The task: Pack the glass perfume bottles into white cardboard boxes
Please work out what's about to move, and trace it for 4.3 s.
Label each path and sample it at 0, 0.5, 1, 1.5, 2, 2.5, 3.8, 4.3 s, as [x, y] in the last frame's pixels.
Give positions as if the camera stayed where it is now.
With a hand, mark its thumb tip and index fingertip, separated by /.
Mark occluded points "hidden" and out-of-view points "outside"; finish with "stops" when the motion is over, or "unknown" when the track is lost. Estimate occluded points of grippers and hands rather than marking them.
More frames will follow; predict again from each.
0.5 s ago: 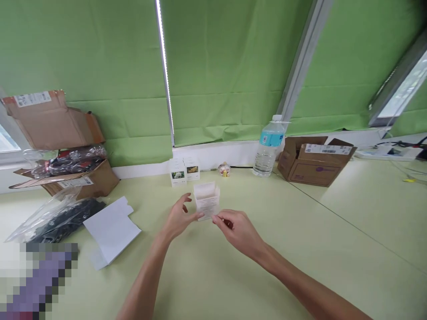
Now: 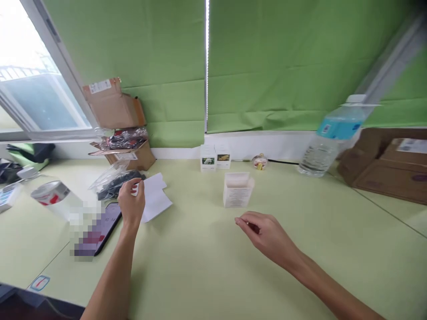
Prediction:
white folded cardboard insert: [154, 196] [157, 199] [173, 197] [216, 221] [230, 222] [248, 170] [242, 169] [244, 172]
left hand: [142, 182]/[141, 179] [146, 193]/[142, 190] [160, 192]/[160, 193] [206, 225]/[201, 205] [228, 225]/[213, 203] [240, 168]/[235, 156] [240, 170]/[234, 159] [241, 173]/[238, 162]
right hand: [238, 222]/[249, 237] [233, 227]/[237, 238] [231, 222]/[228, 228] [237, 220]/[222, 209] [248, 216]/[235, 218] [270, 168]/[257, 171] [259, 171]/[249, 167] [260, 170]/[252, 164]

